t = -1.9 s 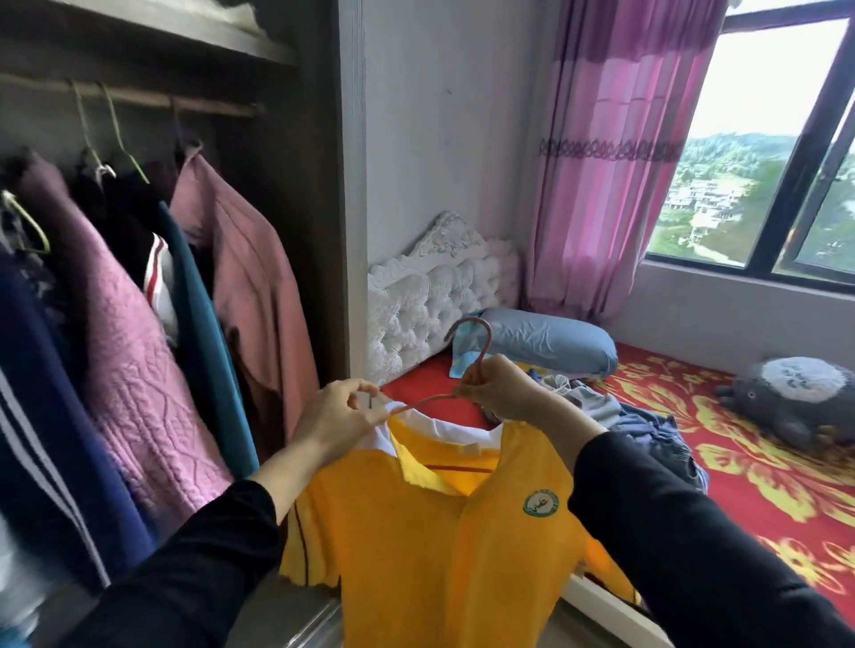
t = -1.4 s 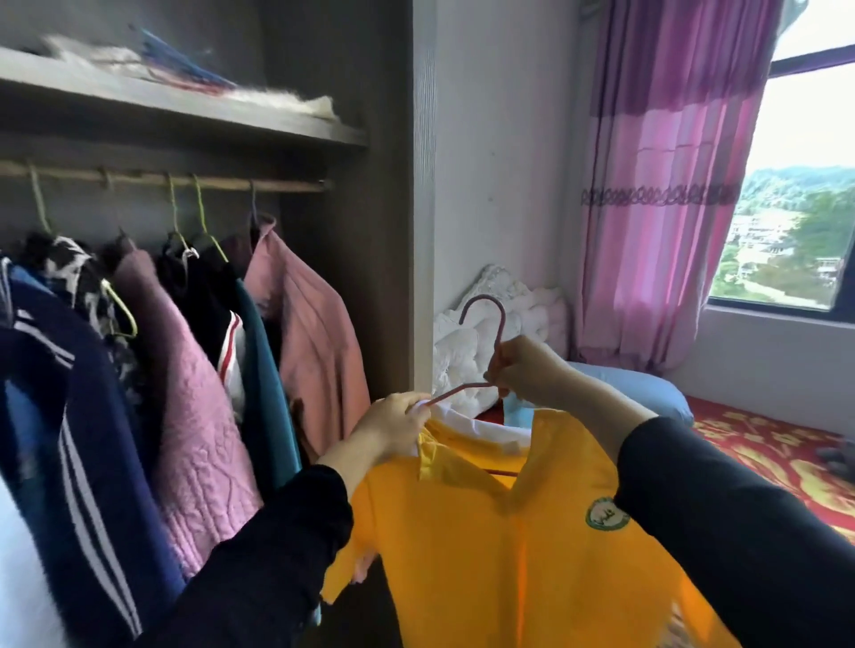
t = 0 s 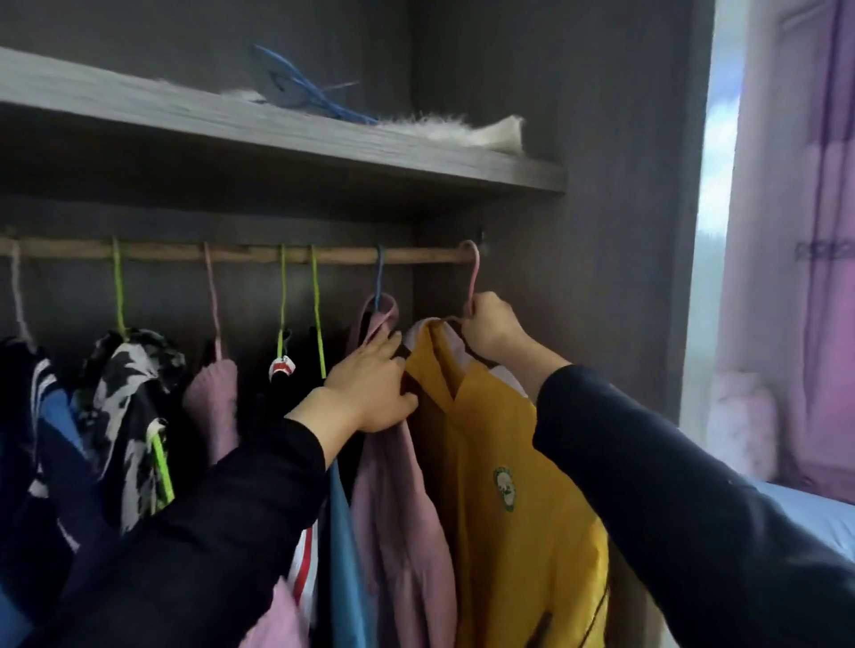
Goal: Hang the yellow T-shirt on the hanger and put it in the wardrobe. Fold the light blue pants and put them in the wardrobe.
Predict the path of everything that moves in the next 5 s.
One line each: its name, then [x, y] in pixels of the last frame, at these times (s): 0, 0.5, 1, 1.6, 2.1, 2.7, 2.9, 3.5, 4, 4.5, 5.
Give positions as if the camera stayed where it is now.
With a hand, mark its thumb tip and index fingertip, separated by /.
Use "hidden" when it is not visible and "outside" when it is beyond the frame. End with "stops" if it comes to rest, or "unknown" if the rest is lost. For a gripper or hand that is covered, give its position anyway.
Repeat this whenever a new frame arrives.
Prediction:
yellow T-shirt: [514, 501] [476, 472] [474, 486] [554, 470] hidden hidden hidden hidden hidden hidden hidden
pink clothes hanger: [470, 301] [435, 286] [433, 313] [536, 345] hidden hidden hidden hidden hidden hidden hidden
left hand: [416, 391]/[406, 357] [410, 388]/[406, 369] [426, 378]/[420, 356] [668, 505]/[631, 443] outside outside outside outside outside outside outside
right hand: [460, 318]/[459, 316] [431, 296]/[433, 287] [453, 323]/[451, 328] outside/[853, 490] outside outside outside outside outside unknown

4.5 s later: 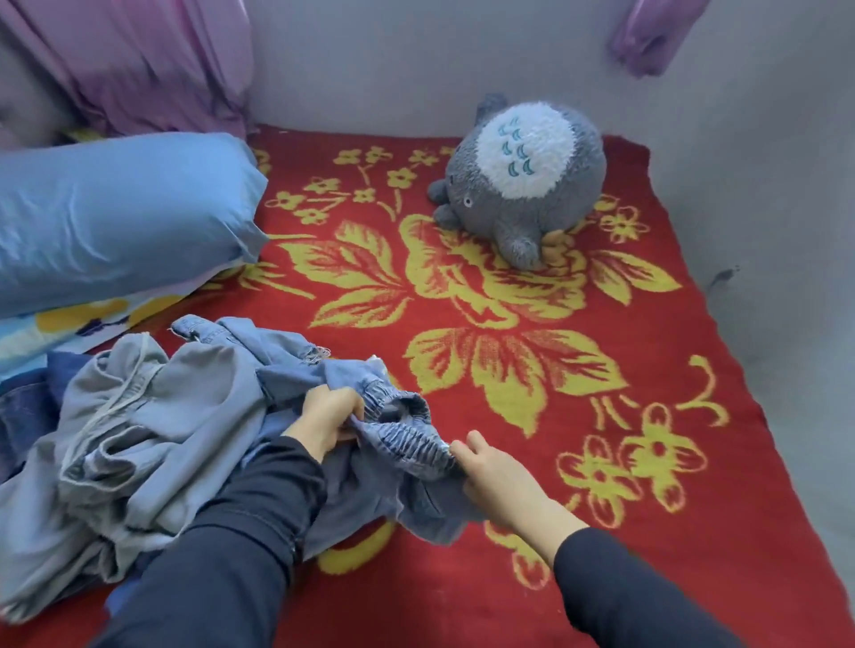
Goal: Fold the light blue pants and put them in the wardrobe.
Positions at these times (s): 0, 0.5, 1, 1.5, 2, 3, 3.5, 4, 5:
light blue cargo pants: [374, 448] [462, 196] [445, 320] [452, 359] [461, 393] [470, 513] [465, 501] [459, 421] [464, 404]
left hand: [355, 416]/[356, 403] outside [370, 385]/[379, 384] [423, 418]/[404, 387] [355, 481]/[372, 473] outside [408, 503]/[410, 485] [411, 355]/[405, 341] [406, 336]/[406, 317]
right hand: [473, 470]/[455, 451] [684, 105]/[669, 106] [533, 384]/[517, 366] [524, 447]/[509, 431] [555, 504]/[541, 473] outside [513, 511]/[510, 496] [503, 360]/[509, 357] [484, 335]/[486, 321]

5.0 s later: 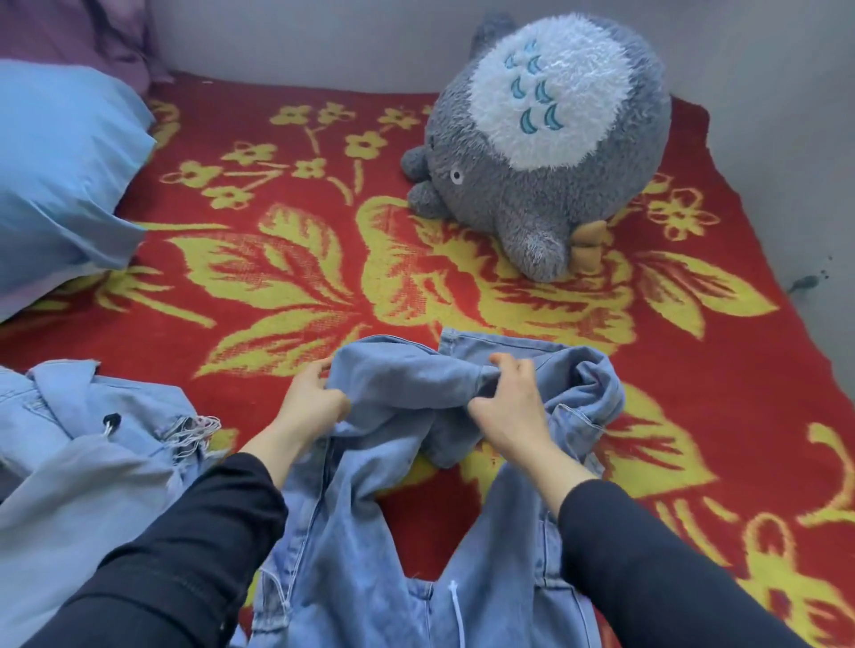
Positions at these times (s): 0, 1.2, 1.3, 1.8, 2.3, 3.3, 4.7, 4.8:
light blue cargo pants: [441, 534] [489, 520] [507, 507] [472, 528] [442, 626] outside outside outside
left hand: [343, 404]/[346, 368] [435, 395]/[434, 374] [457, 382]/[462, 375] [496, 545]/[485, 519] outside outside outside outside
right hand: [480, 402]/[482, 375] [621, 287]/[613, 308] [628, 232]/[632, 260] [556, 524]/[575, 529] [501, 641]/[492, 589] outside outside outside

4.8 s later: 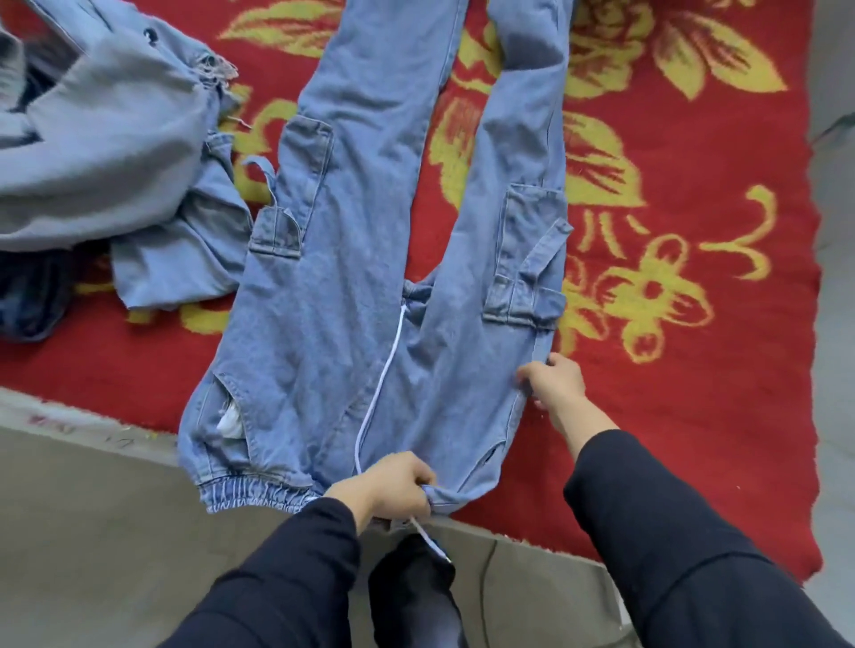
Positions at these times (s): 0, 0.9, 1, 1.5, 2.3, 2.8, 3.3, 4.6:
light blue cargo pants: [401, 287] [320, 235] [320, 238] [345, 237] [366, 194] [385, 168] [362, 109] [360, 205]
left hand: [417, 511]/[420, 509] [182, 443]/[184, 428] [180, 435]/[182, 408] [244, 342]/[241, 309] [319, 133]/[319, 124] [368, 117]/[366, 119] [321, 58]/[327, 73] [296, 175]/[284, 169]
right hand: [519, 381]/[528, 375] [272, 339]/[289, 314] [281, 330]/[296, 304] [337, 318]/[364, 314] [432, 139]/[444, 132] [457, 66]/[455, 78] outside [433, 155]/[432, 177]

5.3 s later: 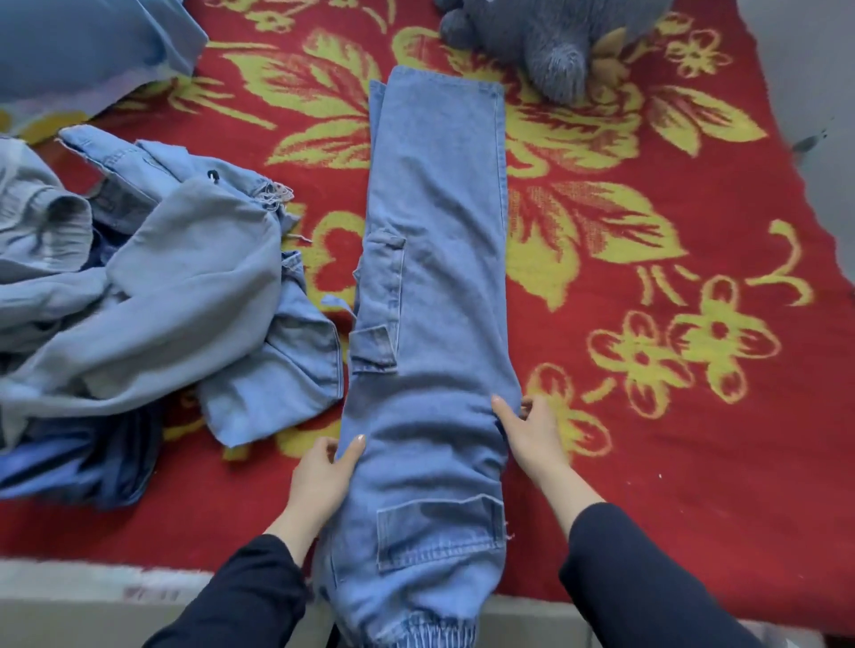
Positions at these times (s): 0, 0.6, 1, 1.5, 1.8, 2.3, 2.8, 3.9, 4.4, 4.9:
light blue cargo pants: [430, 347] [443, 438] [453, 507] [465, 405] [458, 317] [444, 248] [453, 243] [461, 283] [461, 296] [459, 282]
left hand: [361, 437]/[350, 454] outside outside [373, 432]/[369, 455] [389, 238]/[398, 258] [422, 165]/[401, 144] [387, 302]/[372, 306] [363, 416]/[365, 435] [364, 444]/[377, 434] [400, 203]/[375, 194]
right hand: [492, 397]/[508, 410] outside outside [617, 442]/[593, 448] [567, 237]/[545, 264] [486, 183]/[502, 155] [517, 324]/[537, 338] [556, 420]/[580, 420] [568, 388]/[579, 387] [493, 197]/[503, 192]

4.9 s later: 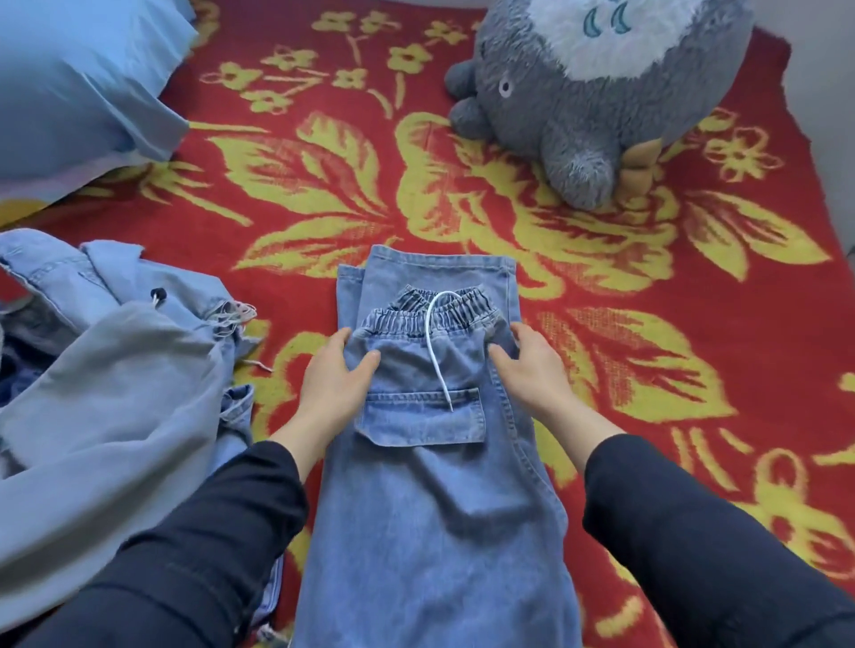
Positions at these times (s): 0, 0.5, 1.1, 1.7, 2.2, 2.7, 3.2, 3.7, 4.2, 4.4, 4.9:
light blue cargo pants: [438, 468] [438, 422] [434, 449] [434, 449] [438, 501] outside [451, 611] [449, 619] outside outside hidden
left hand: [376, 347]/[350, 325] [394, 322]/[397, 325] [401, 400]/[401, 352] outside/[391, 590] outside outside [409, 482]/[403, 441] [425, 526]/[406, 440] outside outside unknown
right hand: [493, 343]/[507, 329] [489, 319]/[501, 323] [492, 428]/[500, 383] outside/[469, 582] outside outside [484, 508]/[496, 444] [473, 532]/[485, 489] outside outside unknown

